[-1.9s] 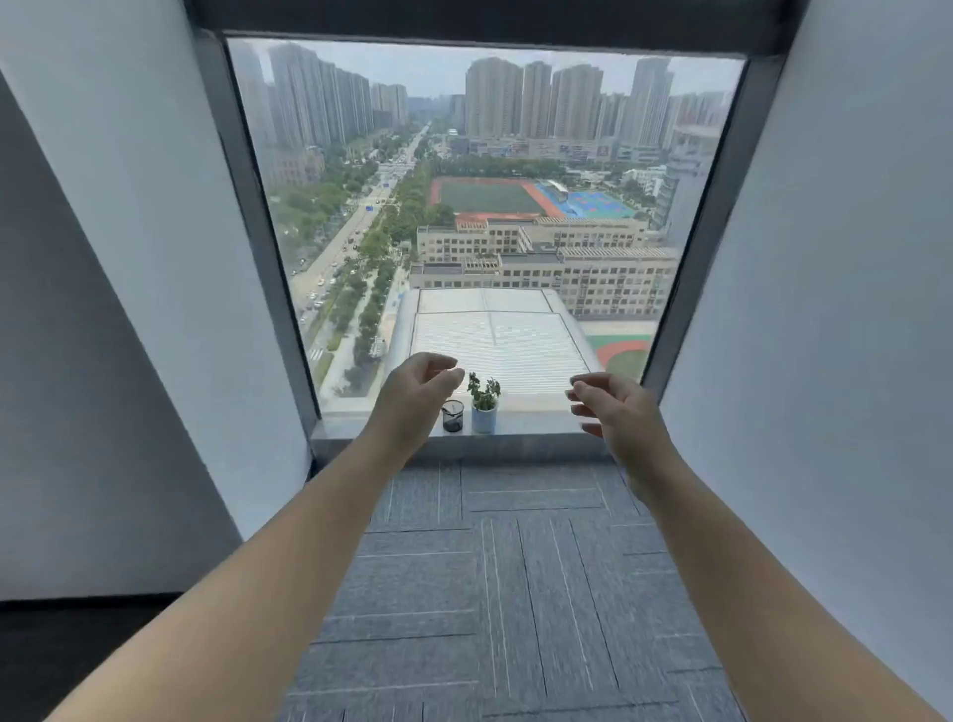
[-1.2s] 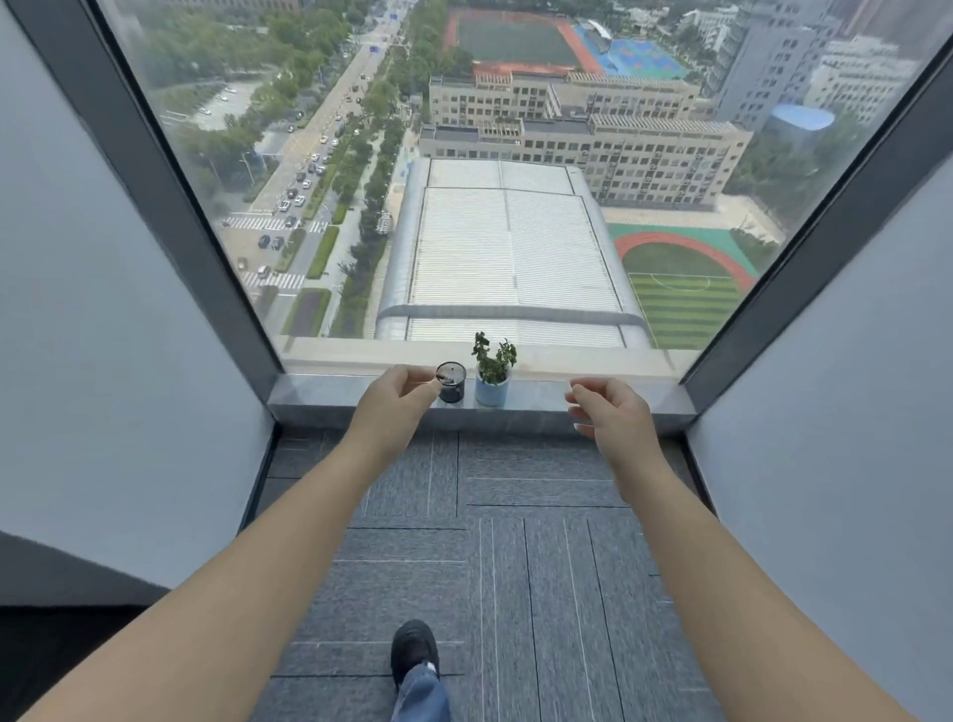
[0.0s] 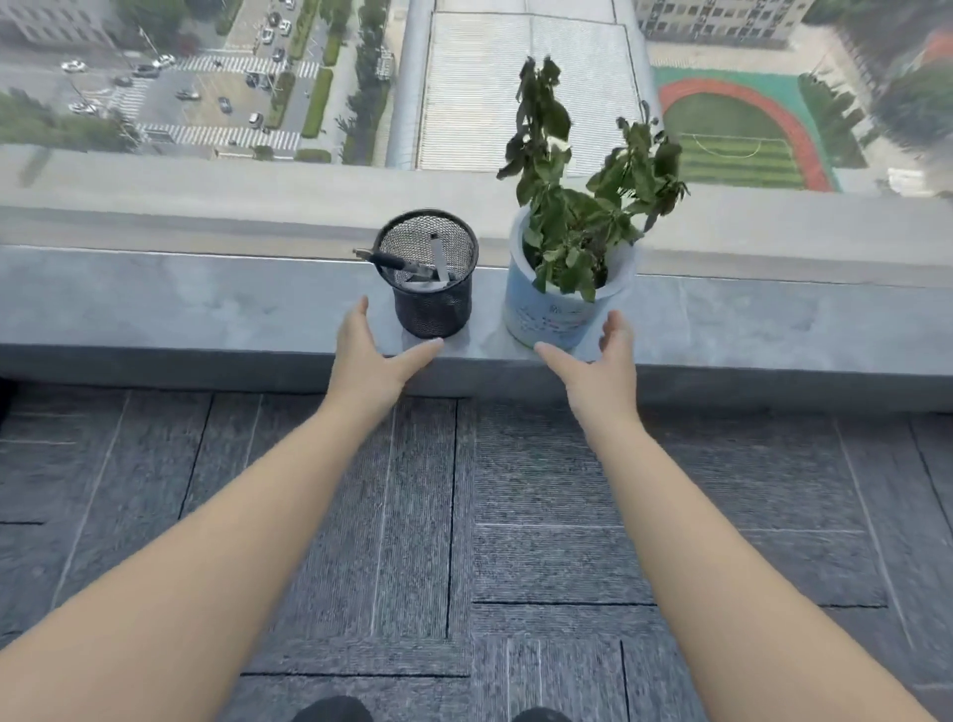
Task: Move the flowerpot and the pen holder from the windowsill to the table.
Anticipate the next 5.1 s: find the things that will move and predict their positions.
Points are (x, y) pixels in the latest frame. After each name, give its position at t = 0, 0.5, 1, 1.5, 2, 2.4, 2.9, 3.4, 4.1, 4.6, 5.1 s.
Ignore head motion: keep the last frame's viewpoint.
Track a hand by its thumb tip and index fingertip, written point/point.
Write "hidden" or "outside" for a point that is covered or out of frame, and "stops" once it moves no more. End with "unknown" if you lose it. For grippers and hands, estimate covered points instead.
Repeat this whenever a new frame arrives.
left hand: (437, 339)/(366, 293) (470, 306)/(420, 271) (456, 299)/(398, 247) unknown
right hand: (535, 339)/(604, 301) (516, 314)/(599, 284) (518, 314)/(602, 276) unknown

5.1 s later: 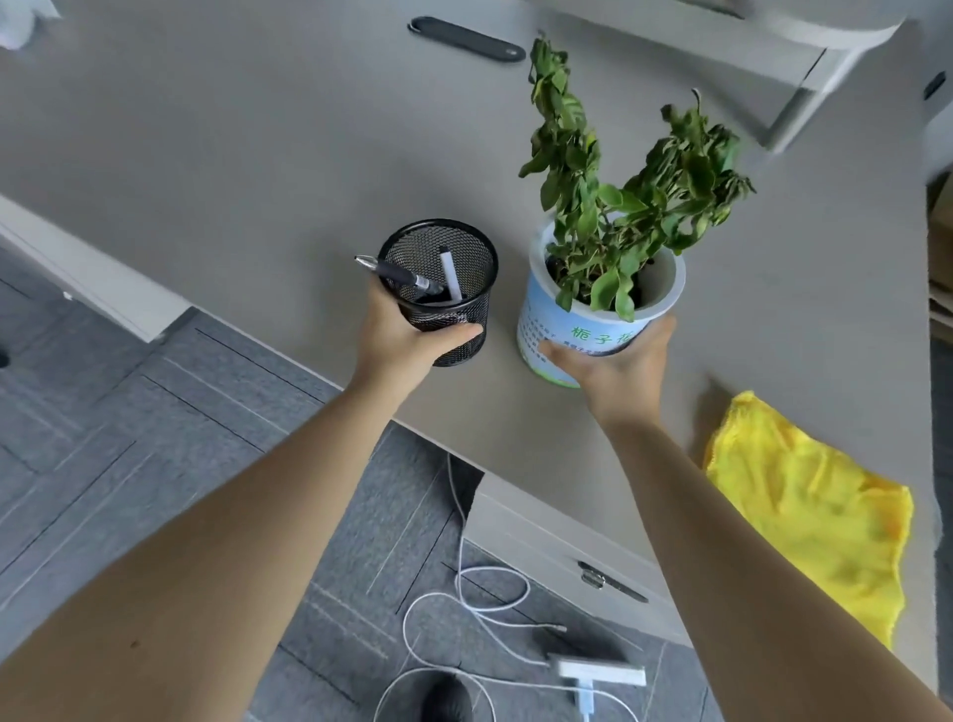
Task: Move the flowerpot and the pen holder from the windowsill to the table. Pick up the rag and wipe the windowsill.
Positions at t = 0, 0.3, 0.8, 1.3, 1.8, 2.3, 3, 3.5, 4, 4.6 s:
yellow rag: (816, 509) (816, 509) (816, 509) (795, 511) outside hidden hidden hidden outside outside
left hand: (483, 328)/(424, 280) (489, 345)/(435, 304) (641, 469)/(618, 448) (784, 477)/(718, 453) outside unknown
right hand: (540, 345)/(623, 295) (544, 354)/(641, 302) (835, 502)/(841, 472) (869, 530)/(910, 575) outside unknown

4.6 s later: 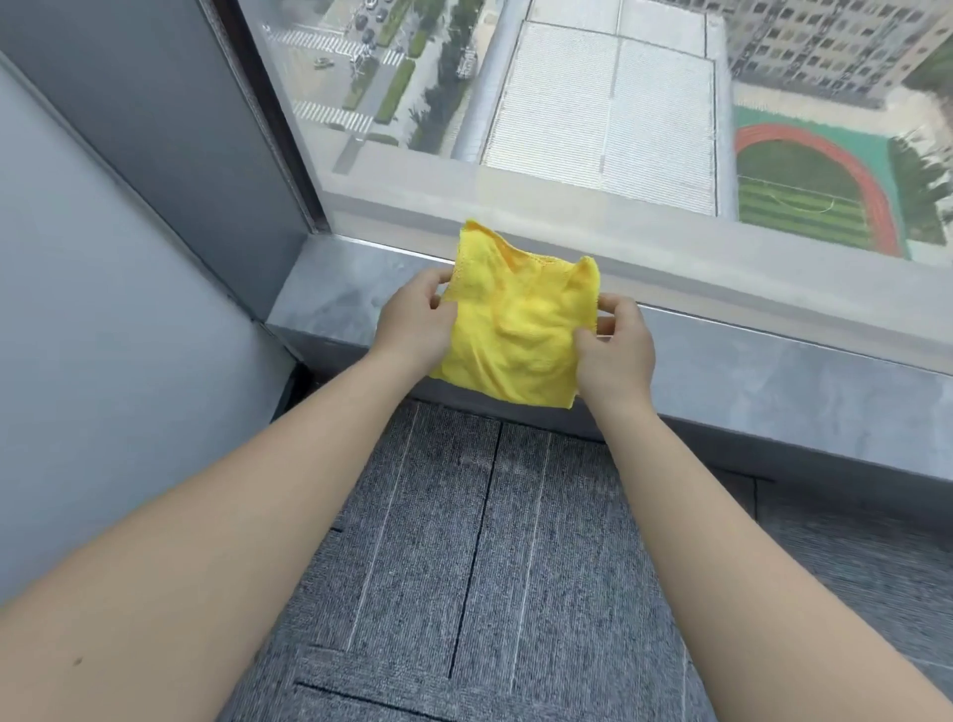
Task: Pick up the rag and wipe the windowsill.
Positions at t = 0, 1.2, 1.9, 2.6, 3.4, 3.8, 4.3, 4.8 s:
yellow rag: (517, 319) (483, 319) (433, 322) (410, 319) (365, 289) (372, 330) (430, 301) (503, 334)
left hand: (453, 304)/(466, 276) (324, 337)/(318, 309) (305, 352)/(299, 314) (282, 362)/(278, 316) (253, 331)/(258, 311) (245, 326)/(253, 309) (274, 309)/(285, 293) (336, 288)/(346, 277)
right hand: (583, 330)/(582, 295) (465, 311)/(469, 275) (388, 330)/(384, 287) (365, 331)/(348, 292) (314, 296)/(319, 253) (324, 348)/(310, 308) (376, 297)/(411, 258) (452, 341)/(460, 295)

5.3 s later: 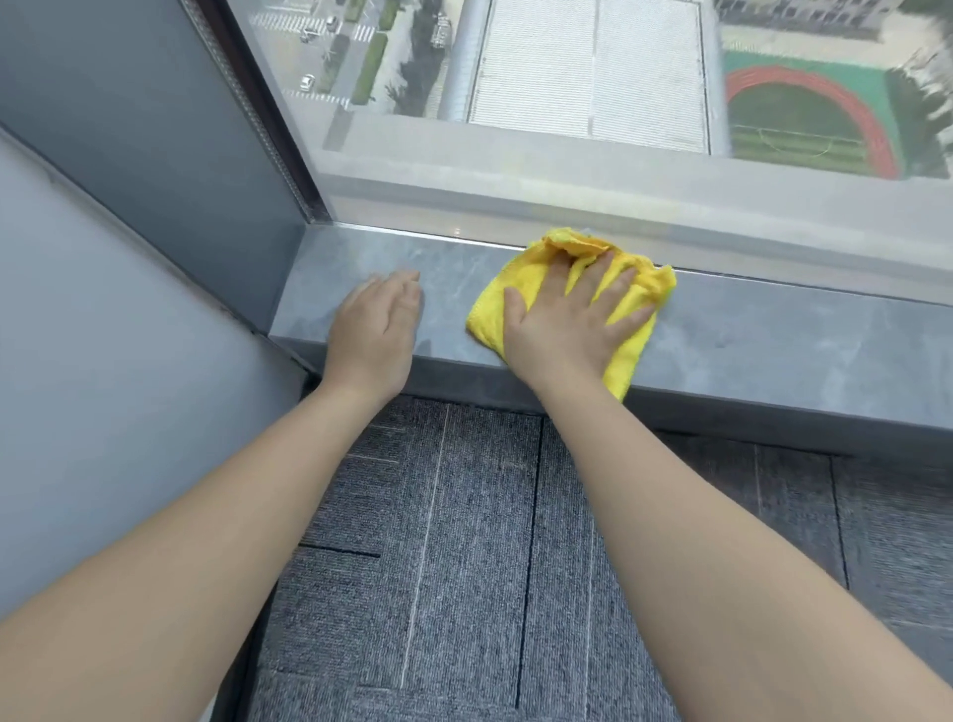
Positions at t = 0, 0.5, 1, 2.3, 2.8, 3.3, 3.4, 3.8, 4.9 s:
yellow rag: (572, 308) (628, 334) (518, 321) (723, 356) (657, 336) (773, 337) (768, 335) (822, 378) (944, 383)
left hand: (412, 284)/(417, 274) (444, 307)/(446, 292) (384, 321)/(385, 299) (520, 332)/(505, 309) (565, 312)/(553, 289) (609, 325)/(585, 293) (601, 331)/(573, 296) (687, 343)/(643, 311) (807, 362)/(754, 325)
right hand: (514, 289)/(564, 251) (566, 338)/(586, 286) (460, 333)/(446, 284) (661, 353)/(673, 304) (606, 321)/(619, 273) (709, 314)/(755, 281) (711, 300)/(761, 280) (781, 381)/(755, 323) (882, 379)/(909, 327)

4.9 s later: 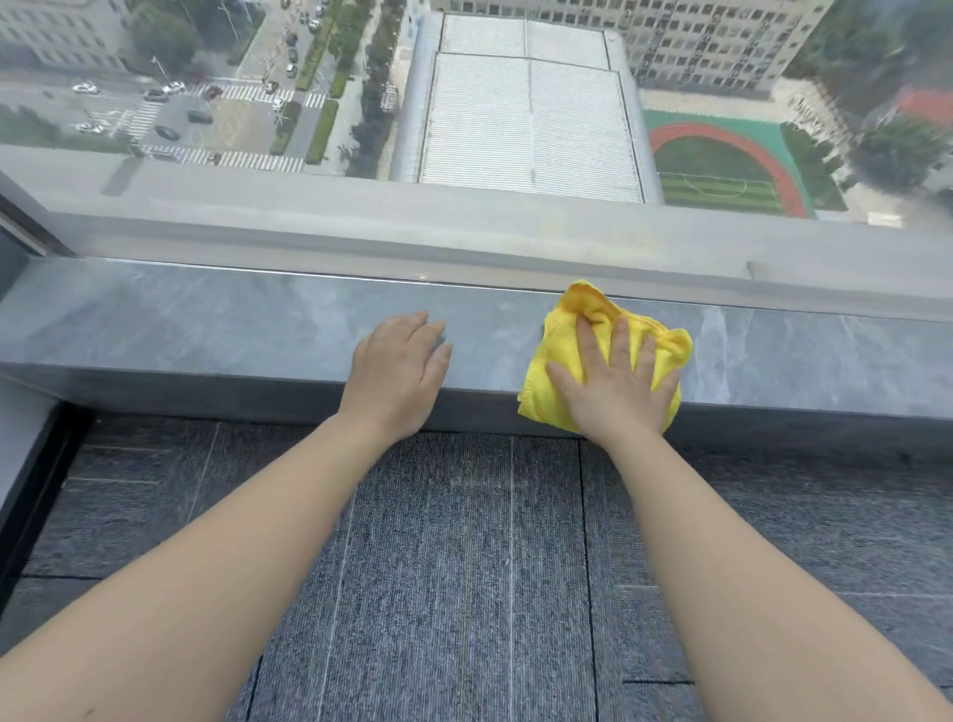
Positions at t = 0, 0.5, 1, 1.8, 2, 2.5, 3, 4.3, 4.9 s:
yellow rag: (605, 360) (607, 345) (702, 364) (765, 369) (818, 375) (759, 380) (815, 357) (895, 388) outside
left hand: (443, 345)/(440, 321) (452, 356)/(444, 333) (564, 351)/(553, 325) (677, 349)/(630, 319) (704, 359)/(672, 328) (683, 351)/(664, 337) (733, 355)/(682, 359) (841, 365)/(786, 341) (855, 367)/(820, 334)
right hand: (553, 361)/(583, 316) (555, 328)/(582, 292) (648, 365)/(678, 317) (722, 363)/(723, 320) (769, 368)/(799, 333) (723, 376)/(723, 334) (775, 329)/(819, 318) (863, 392)/(832, 350) (952, 348)/outside

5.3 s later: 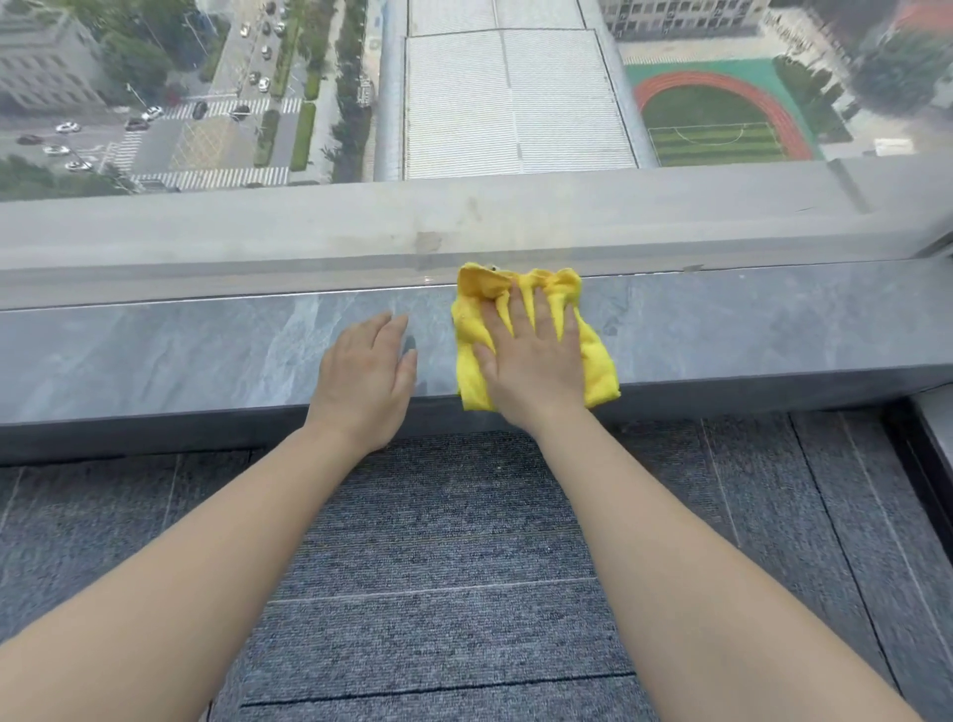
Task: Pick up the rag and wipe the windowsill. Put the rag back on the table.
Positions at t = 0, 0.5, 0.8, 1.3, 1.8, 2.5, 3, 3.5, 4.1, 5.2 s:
yellow rag: (532, 336) (673, 340) (662, 321) (726, 338) (765, 316) (899, 326) (860, 328) (924, 314) (823, 334) hidden
left hand: (413, 347)/(399, 318) (451, 350)/(443, 314) (454, 352)/(446, 317) (607, 324)/(578, 299) (661, 322)/(630, 307) (753, 327)/(722, 310) (798, 306)/(757, 309) (833, 305)/(795, 295) (731, 322)/(726, 297) unknown
right hand: (474, 337)/(485, 290) (616, 342)/(660, 300) (605, 297)/(672, 280) (681, 331)/(683, 288) (718, 286)/(771, 265) (839, 308)/(905, 284) (816, 311)/(823, 273) (890, 283)/(916, 262) (781, 313)/(787, 279) unknown

